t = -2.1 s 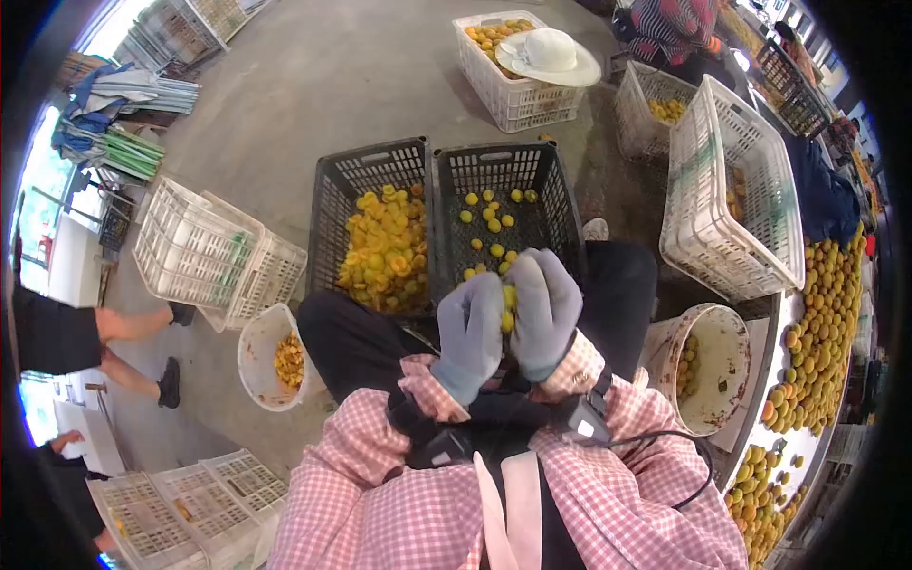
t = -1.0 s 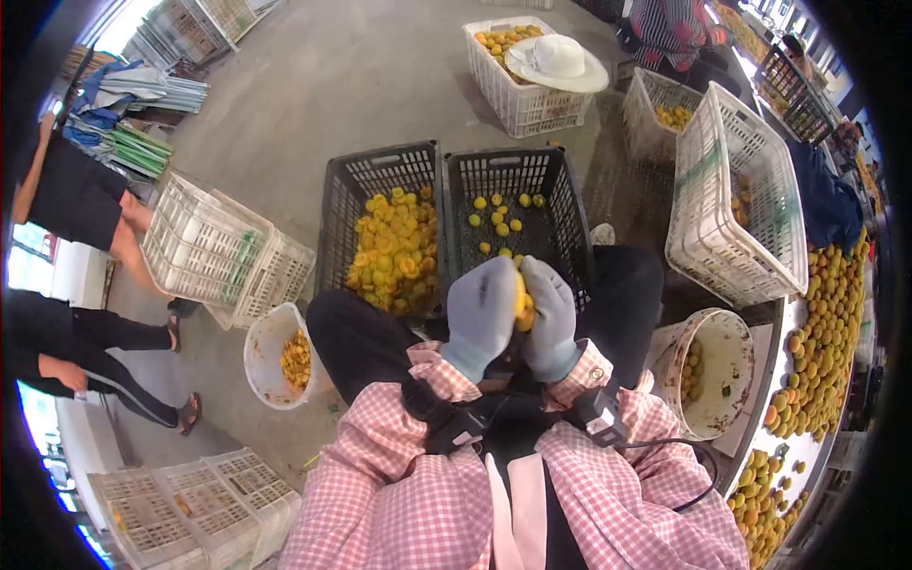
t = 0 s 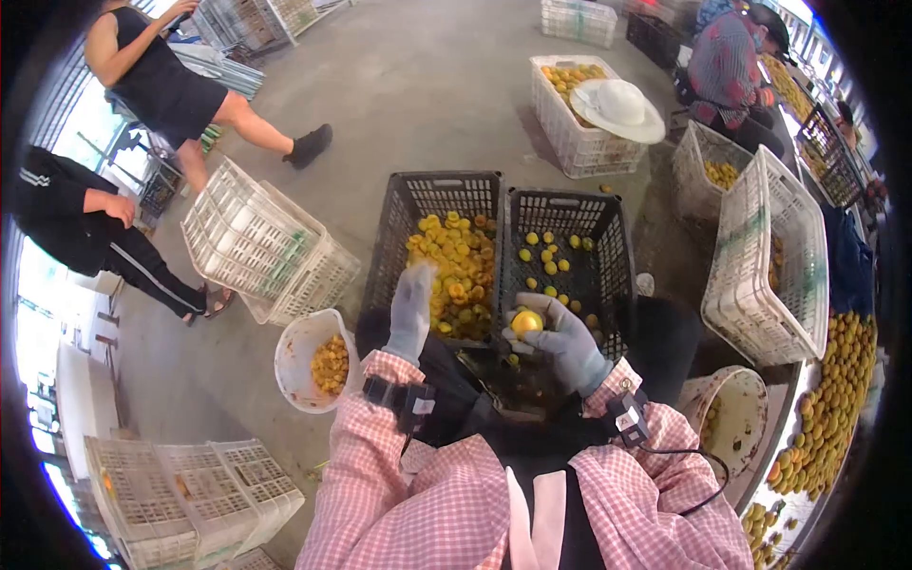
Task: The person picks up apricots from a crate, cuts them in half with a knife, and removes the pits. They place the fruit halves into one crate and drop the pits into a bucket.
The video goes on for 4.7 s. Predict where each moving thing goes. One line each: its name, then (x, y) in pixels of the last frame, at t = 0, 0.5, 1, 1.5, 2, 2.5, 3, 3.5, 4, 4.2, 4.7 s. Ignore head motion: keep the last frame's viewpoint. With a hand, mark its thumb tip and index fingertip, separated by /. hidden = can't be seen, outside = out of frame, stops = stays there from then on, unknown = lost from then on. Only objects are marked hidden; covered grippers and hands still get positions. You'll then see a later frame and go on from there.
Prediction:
red-handled knife: hidden (571, 345) hidden hidden hidden (558, 369) (579, 356) (547, 330) (538, 338) (533, 328) (565, 375)
apricot half with pit: (526, 323) hidden hidden hidden hidden hidden (596, 382) (572, 408) (584, 396) (583, 390) (600, 371)
left hand: (419, 274)/(423, 261) (463, 269)/(481, 277) (483, 286)/(493, 292) (488, 289)/(495, 295) (501, 293)/(501, 297) (557, 351)/(583, 324) (574, 361)/(588, 324) (566, 341)/(586, 316) (563, 326)/(577, 299) (544, 315)/(571, 294) (576, 378)/(583, 346)
right hand: (531, 328)/(523, 303) (582, 328)/(581, 325) (557, 375)/(561, 379) (555, 372)/(557, 375) (558, 354)/(559, 353) (554, 356)/(550, 353) (598, 353)/(570, 361) (566, 421)/(550, 407) (568, 402)/(562, 395) (566, 403)/(570, 385) (582, 376)/(586, 347)

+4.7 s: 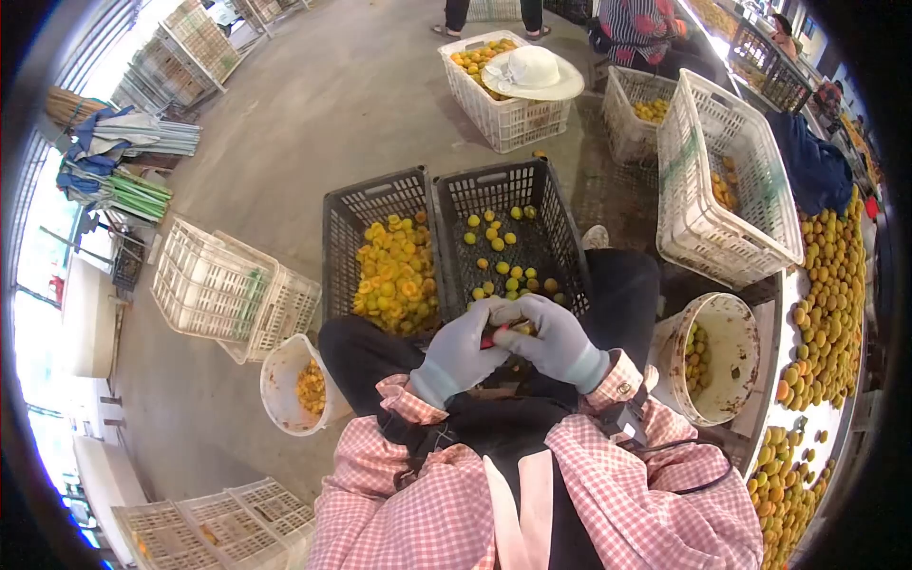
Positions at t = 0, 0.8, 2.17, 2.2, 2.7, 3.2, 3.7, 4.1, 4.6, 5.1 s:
red-handled knife: (489, 341) (503, 343) (493, 375) (493, 375) (498, 373) (497, 363) (494, 368) (496, 375) (496, 379) (495, 383)
apricot half with pit: (523, 329) (554, 329) (527, 363) (527, 364) (518, 364) (530, 353) (531, 358) (530, 366) (535, 367) (525, 373)
left hand: (507, 341)/(505, 309) (519, 351)/(510, 326) (507, 388)/(493, 375) (508, 388)/(493, 376) (503, 389)/(491, 373) (514, 376)/(492, 344) (508, 378)/(491, 360) (508, 387)/(496, 369) (508, 386)/(493, 374) (513, 394)/(503, 392)
right hand: (504, 338)/(503, 308) (553, 346)/(536, 312) (516, 384)/(516, 343) (516, 383)/(517, 343) (505, 385)/(500, 354) (523, 367)/(513, 334) (523, 380)/(521, 341) (520, 388)/(518, 348) (523, 385)/(526, 346) (516, 392)/(515, 354)

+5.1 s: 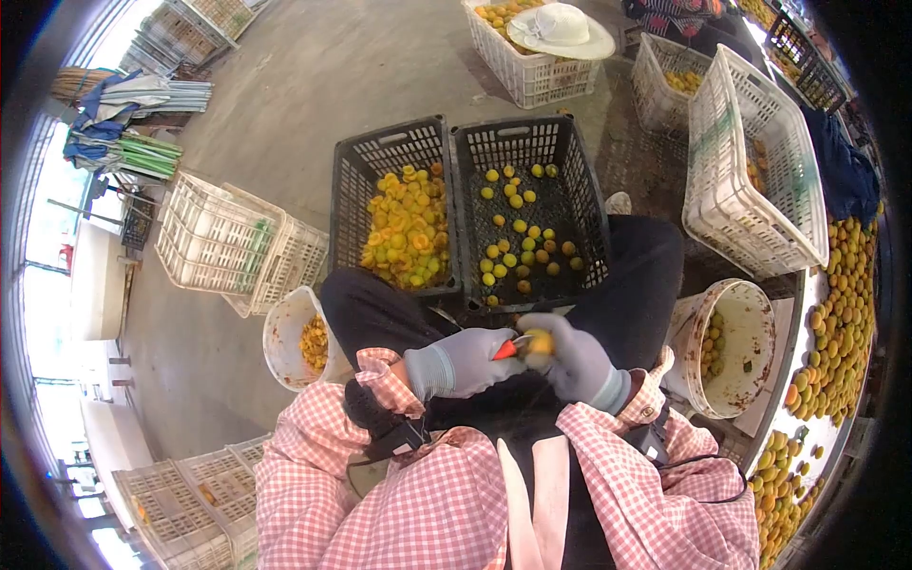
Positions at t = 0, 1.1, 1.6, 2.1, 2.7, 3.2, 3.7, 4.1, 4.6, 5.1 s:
red-handled knife: (504, 351) (490, 315) (506, 291) (509, 262) (501, 251) (495, 261) (507, 274) (501, 266) (445, 241) (430, 207)
apricot half with pit: (539, 343) (553, 310) (535, 305) (541, 285) (532, 276) (525, 278) (539, 300) (635, 306) hidden hidden
left hand: (523, 365)/(512, 361) (514, 323)/(499, 306) (542, 297)/(535, 272) (540, 253)/(552, 249) (526, 244)/(540, 251) (523, 253)/(533, 261) (534, 273)/(542, 269) (533, 257)/(552, 257) (446, 197)/(481, 214) (423, 156)/(451, 170)
right hand: (526, 364)/(529, 321) (549, 323)/(540, 296) (555, 289)/(531, 289) (565, 264)/(554, 248) (548, 272)/(541, 243) (532, 274)/(528, 262) (551, 272)/(528, 288) (660, 298)/(627, 296) (737, 359)/(737, 352) (522, 244)/(519, 243)

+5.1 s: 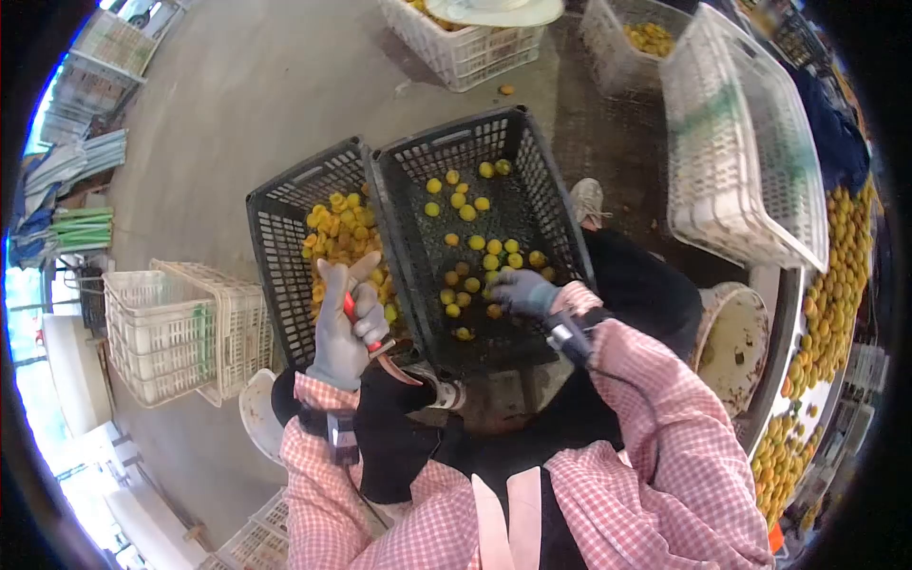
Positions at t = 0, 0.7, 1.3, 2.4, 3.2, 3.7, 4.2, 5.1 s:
red-handled knife: (365, 332) (322, 271) (346, 309) (447, 423) (474, 418) (551, 423) (528, 437) (520, 443)
whole yellow-green apricot: hidden hidden (485, 281) (754, 379) hidden hidden hidden hidden
yellow-green apricot: hidden hidden (475, 308) (739, 399) (726, 387) (636, 415) (631, 428) (568, 449)
left hand: (336, 264)/(379, 262) (314, 251)/(348, 241) (334, 258)/(371, 248) (422, 368)/(467, 360) (456, 359)/(501, 351) (579, 415)/(577, 395) (566, 434)/(561, 399) (537, 448)/(537, 421)
right hand: (486, 294)/(482, 287) (455, 298)/(458, 297) (505, 247)/(458, 279) (768, 380)/(756, 367) (752, 372)/(731, 367) (628, 434)/(631, 372) (647, 406)/(620, 398) (543, 462)/(532, 431)

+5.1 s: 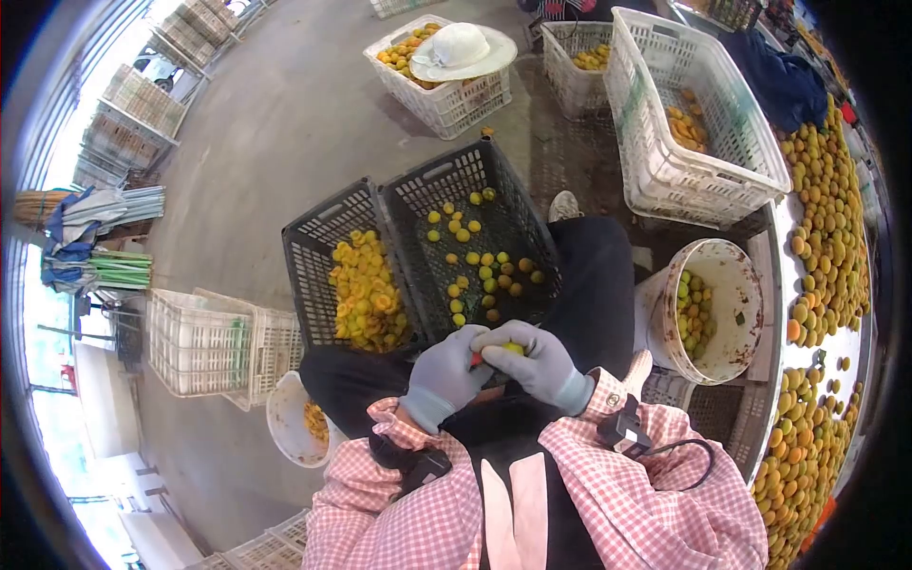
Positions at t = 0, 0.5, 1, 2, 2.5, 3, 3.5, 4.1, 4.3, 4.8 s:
red-handled knife: (476, 358) (462, 353) (449, 348) (428, 349) (417, 365) (439, 401) (435, 376) (467, 384) (470, 383) (463, 349)
yellow-green apricot: (512, 351) (511, 332) (511, 327) (502, 350) (484, 409) (500, 375) (518, 336) (497, 368) (493, 373) (484, 347)
left hand: (494, 365)/(487, 335) (482, 359)/(472, 342) (473, 353)/(477, 338) (459, 353)/(457, 338) (398, 336)/(438, 306) (463, 363)/(482, 361) (456, 368)/(464, 357) (476, 392)/(470, 372) (479, 395)/(473, 377) (480, 371)/(469, 347)
right hand: (487, 359)/(477, 334) (531, 307)/(493, 312) (523, 331)/(499, 301) (498, 344)/(488, 316) (460, 406)/(450, 406) (505, 341)/(504, 333) (525, 338)/(500, 312) (496, 389)/(478, 356) (491, 394)/(478, 359) (467, 360)/(462, 329)

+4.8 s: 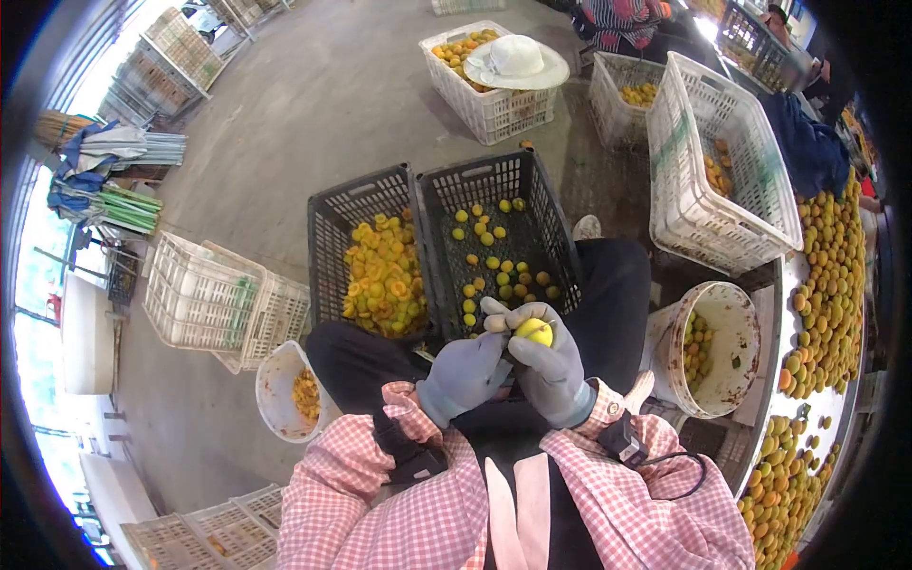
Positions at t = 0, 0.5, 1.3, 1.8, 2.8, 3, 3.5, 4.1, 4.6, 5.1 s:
red-handled knife: (499, 339) (472, 339) (500, 354) (506, 335) (501, 323) (499, 321) (497, 318) (501, 324) (500, 321) (501, 315)
yellow-green apricot: (533, 335) (554, 326) (540, 335) (536, 323) (528, 300) (517, 304) (513, 301) (514, 309) (514, 307) (517, 301)
left hand: (511, 364)/(505, 339) (493, 351)/(496, 335) (505, 366)/(501, 346) (514, 360)/(505, 337) (513, 336)/(502, 317) (506, 331)/(494, 316) (500, 331)/(488, 323) (497, 333)/(490, 321) (494, 326)/(490, 309) (504, 335)/(496, 321)
right hand: (516, 345)/(513, 315) (556, 357)/(543, 300) (532, 358)/(523, 316) (514, 351)/(515, 306) (524, 307)/(515, 286) (524, 305)/(507, 288) (512, 303)/(507, 293) (524, 312)/(507, 310) (512, 311)/(505, 306) (513, 305)/(512, 289)

